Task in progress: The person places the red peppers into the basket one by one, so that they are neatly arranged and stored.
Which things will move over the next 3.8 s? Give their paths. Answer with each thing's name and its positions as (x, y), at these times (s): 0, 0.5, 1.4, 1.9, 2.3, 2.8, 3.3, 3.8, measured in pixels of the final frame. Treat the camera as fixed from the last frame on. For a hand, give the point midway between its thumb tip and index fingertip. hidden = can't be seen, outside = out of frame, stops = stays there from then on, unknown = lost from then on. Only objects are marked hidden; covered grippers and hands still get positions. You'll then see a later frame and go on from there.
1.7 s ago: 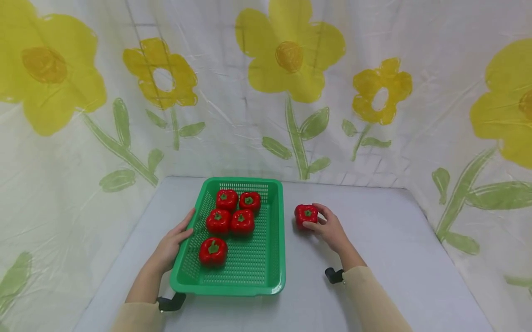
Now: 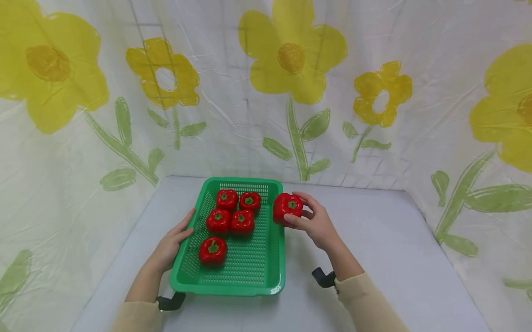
red bell pepper: (288, 209) (276, 215) (252, 239) (245, 245) (243, 248) stops
right hand: (285, 205) (272, 211) (246, 235) (239, 242) (237, 247) (234, 247) (235, 245) (246, 238)

